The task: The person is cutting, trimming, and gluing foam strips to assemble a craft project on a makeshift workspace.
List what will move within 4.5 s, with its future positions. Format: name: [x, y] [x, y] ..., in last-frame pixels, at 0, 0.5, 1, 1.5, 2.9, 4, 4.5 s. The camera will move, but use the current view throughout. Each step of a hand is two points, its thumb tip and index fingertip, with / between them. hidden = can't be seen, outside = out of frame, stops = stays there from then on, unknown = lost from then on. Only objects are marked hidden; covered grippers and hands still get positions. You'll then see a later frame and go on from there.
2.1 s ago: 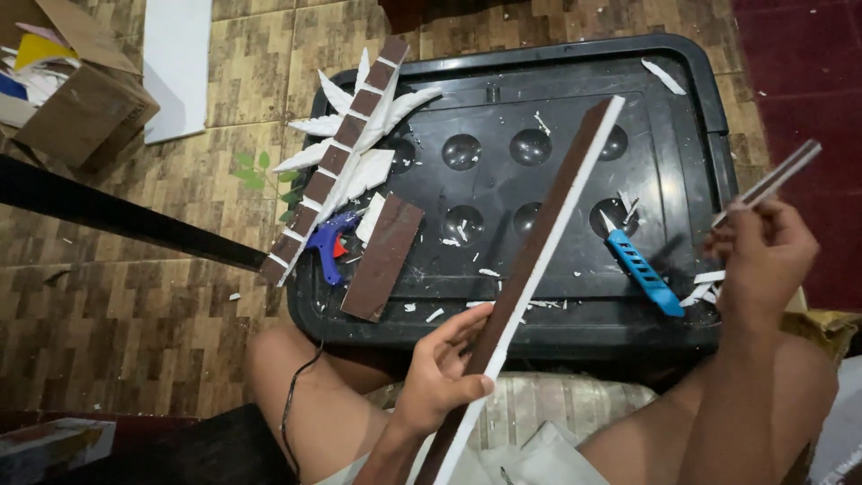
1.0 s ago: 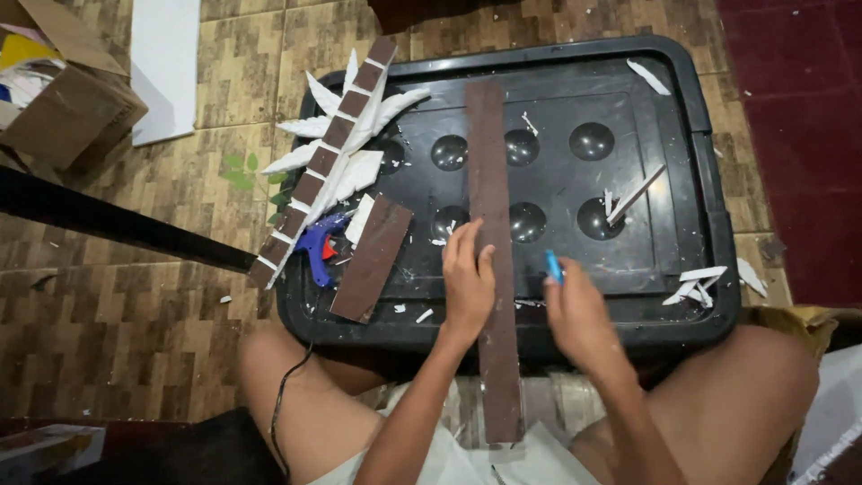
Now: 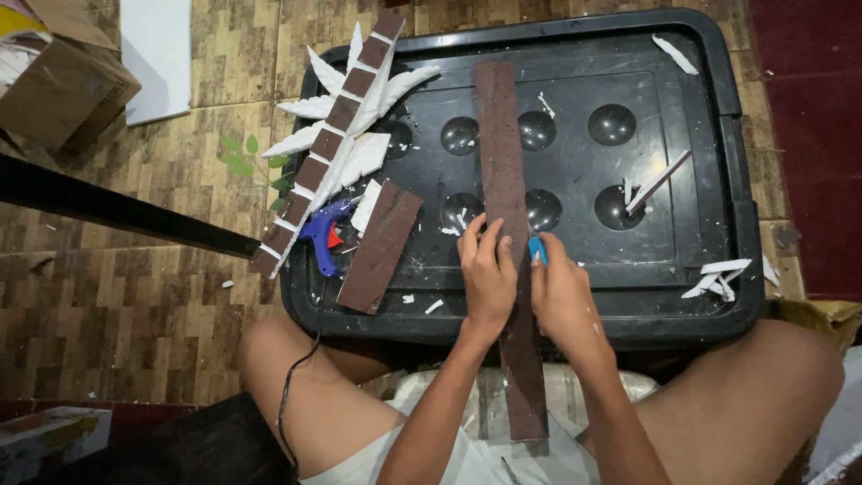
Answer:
long brown foam strip: [509, 242] [511, 241] [509, 239] [508, 240] [545, 260] [553, 239] [519, 236]
blue utility knife: [537, 252] [535, 246] [531, 256] [532, 268] [622, 249] [643, 261] [633, 239]
left hand: [507, 239]/[503, 218] [508, 238]/[503, 219] [504, 236]/[500, 221] [503, 236]/[500, 219] [531, 252]/[508, 227] [523, 260]/[513, 223] [509, 242]/[489, 220]
right hand: [537, 263]/[539, 236] [540, 258]/[540, 234] [538, 270]/[535, 242] [541, 289]/[539, 253] [614, 268]/[617, 253] [682, 256]/[733, 237] [632, 257]/[646, 244]

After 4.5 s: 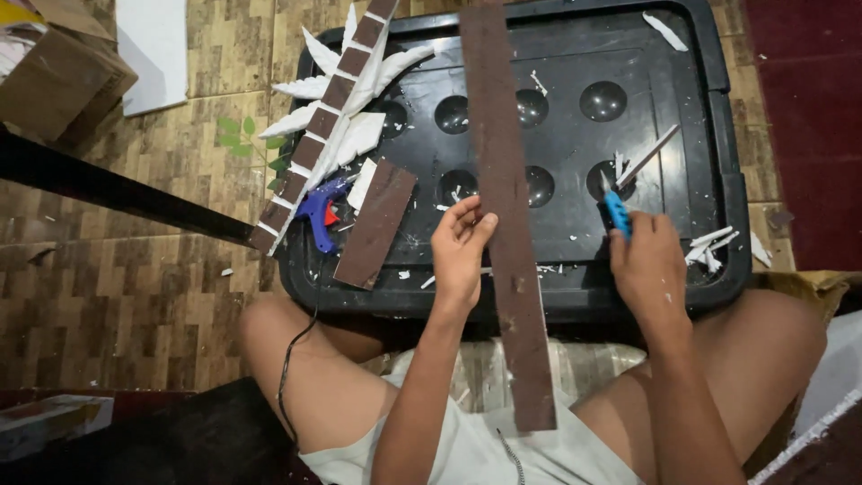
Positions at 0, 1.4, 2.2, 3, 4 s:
long brown foam strip: [506, 213] [536, 215] [563, 214] [562, 216] [582, 211]
blue utility knife: [618, 216] [567, 270] [571, 278] [582, 277] [592, 277]
left hand: [497, 218]/[478, 199] [505, 221]/[526, 238] [520, 232]/[535, 255] [526, 230]/[540, 260] [539, 240]/[554, 266]
right hand: [618, 233]/[631, 220] [542, 285]/[569, 274] [547, 295]/[576, 302] [559, 293]/[582, 294] [564, 291]/[594, 298]

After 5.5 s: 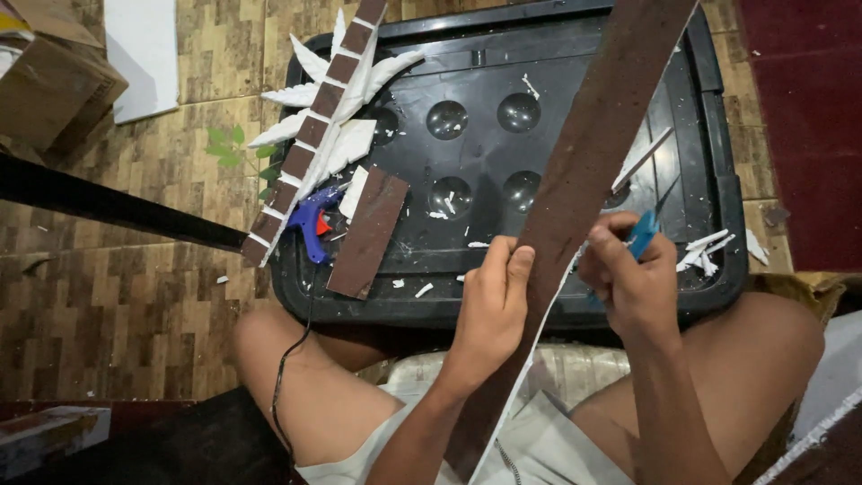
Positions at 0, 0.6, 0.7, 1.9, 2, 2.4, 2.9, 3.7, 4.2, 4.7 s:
long brown foam strip: [568, 216] [496, 203] [494, 203] [508, 212] [505, 211] [501, 210] [508, 241] [530, 250] stops
blue utility knife: [637, 240] [565, 305] [558, 316] [577, 302] [590, 297] [593, 303] [587, 251] [547, 85] stops
left hand: [524, 247]/[531, 265] [485, 217]/[484, 219] [480, 206]/[482, 213] [507, 201]/[514, 209] [502, 202]/[513, 206] [494, 208]/[499, 198] [512, 249]/[473, 223] [527, 158]/[516, 126] [523, 159]/[517, 124] [519, 161]/[514, 127]
right hand: [601, 230]/[594, 233] [529, 313]/[530, 295] [527, 328]/[525, 319] [548, 293]/[544, 295] [569, 283]/[563, 292] [590, 276]/[572, 255] [586, 229]/[581, 220] [532, 104]/[544, 69] [538, 103]/[552, 72] [540, 102]/[553, 74]

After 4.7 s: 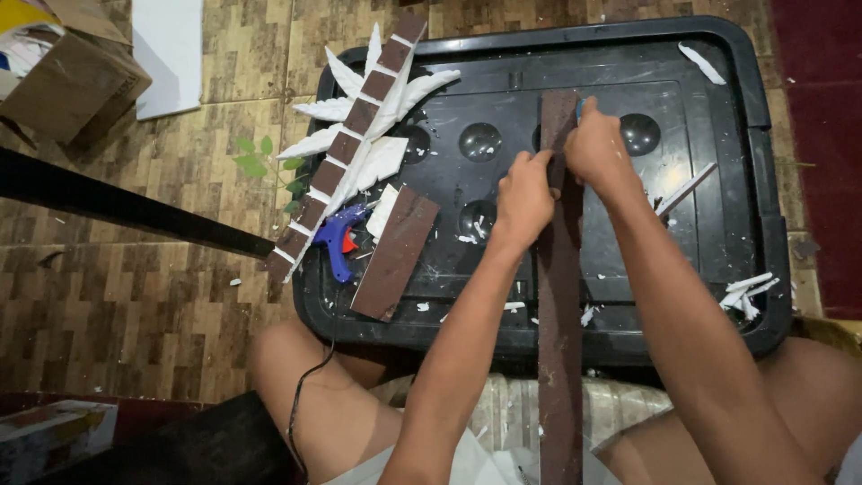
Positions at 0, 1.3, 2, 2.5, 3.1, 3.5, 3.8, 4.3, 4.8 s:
blue utility knife: [579, 113] [580, 161] [581, 197] [579, 224] [579, 252] [580, 266] [580, 269] [584, 287] [648, 295]
left hand: [551, 193]/[548, 156] [550, 189]/[546, 155] [550, 190]/[547, 153] [548, 191]/[545, 156] [547, 191]/[543, 156] [544, 190]/[542, 154] [545, 190]/[543, 155] [544, 185]/[545, 150] [581, 244]/[531, 201]
right hand: [577, 133]/[592, 104] [580, 180]/[579, 177] [586, 215]/[589, 194] [581, 245]/[583, 229] [583, 280]/[583, 255] [583, 291]/[587, 259] [586, 302]/[592, 265] [589, 327]/[593, 285] [636, 311]/[655, 290]

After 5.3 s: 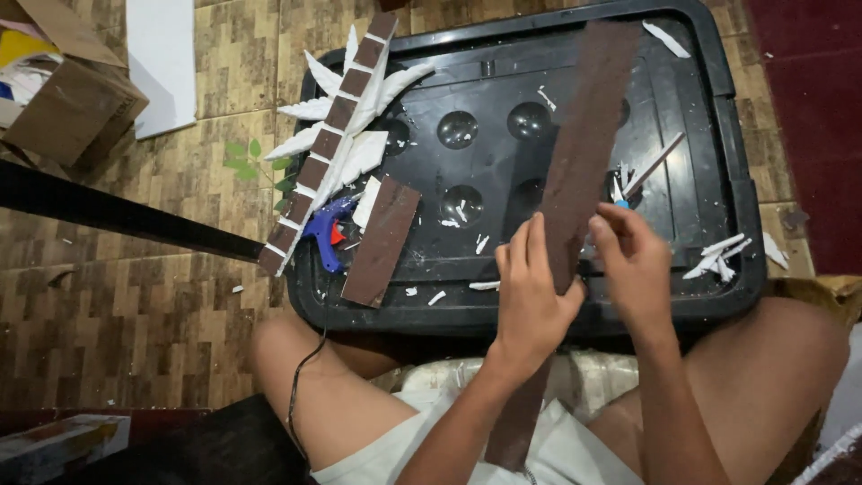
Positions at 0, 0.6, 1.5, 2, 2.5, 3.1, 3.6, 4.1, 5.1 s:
long brown foam strip: [563, 240] [566, 233] [559, 243] [527, 220] [474, 212] [632, 253] [631, 260] [494, 206] [511, 250]
blue utility knife: [622, 207] [622, 207] [622, 207] [622, 207] [622, 207] [622, 207] [622, 207] [622, 207] [532, 252]
long thin brown foam sliver: hidden [630, 148] [632, 153] [653, 159] [788, 165] hidden hidden hidden hidden
small white foam sliver: hidden hidden hidden hidden hidden hidden [851, 169] [801, 213] hidden
left hand: [570, 280]/[538, 214] [585, 303]/[536, 219] [574, 318]/[539, 230] [526, 297]/[497, 216] [474, 281]/[444, 207] [559, 350]/[577, 265] [553, 354]/[571, 267] [524, 275]/[472, 213] [520, 263]/[503, 229]
right hand: [596, 225]/[598, 212] [615, 232]/[600, 216] [629, 235]/[608, 218] [685, 229]/[673, 212] [822, 225]/[820, 217] [826, 172]/[820, 156] [833, 194]/[819, 165] [735, 232]/[792, 216] [550, 274]/[549, 236]

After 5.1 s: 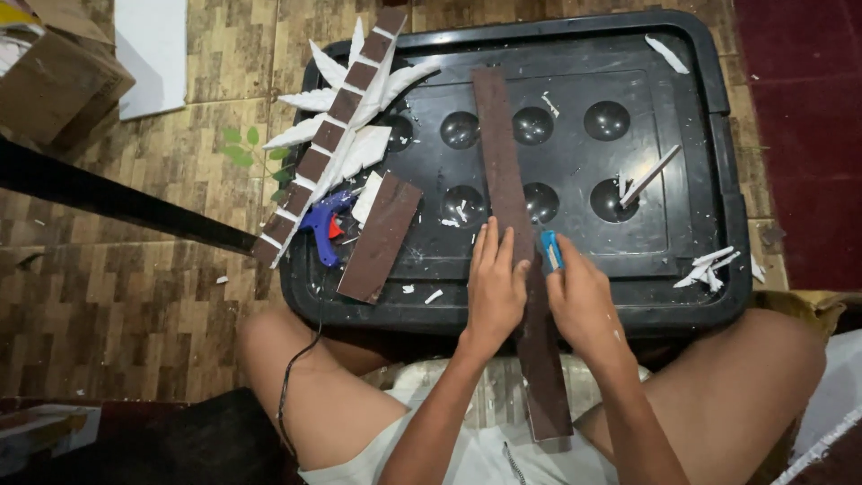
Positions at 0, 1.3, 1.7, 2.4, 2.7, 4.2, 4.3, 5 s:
long brown foam strip: [517, 249] [513, 241] [513, 241] [513, 239] [513, 239] [512, 227] stops
blue utility knife: [551, 251] [523, 242] [524, 253] [530, 262] [535, 267] [540, 292] [539, 292] [544, 306]
right hand: [558, 274]/[557, 236] [548, 282]/[547, 243] [551, 289]/[547, 252] [554, 301]/[550, 261] [555, 307]/[554, 267] [558, 337]/[559, 292] [558, 342]/[560, 294] [561, 356]/[564, 309]

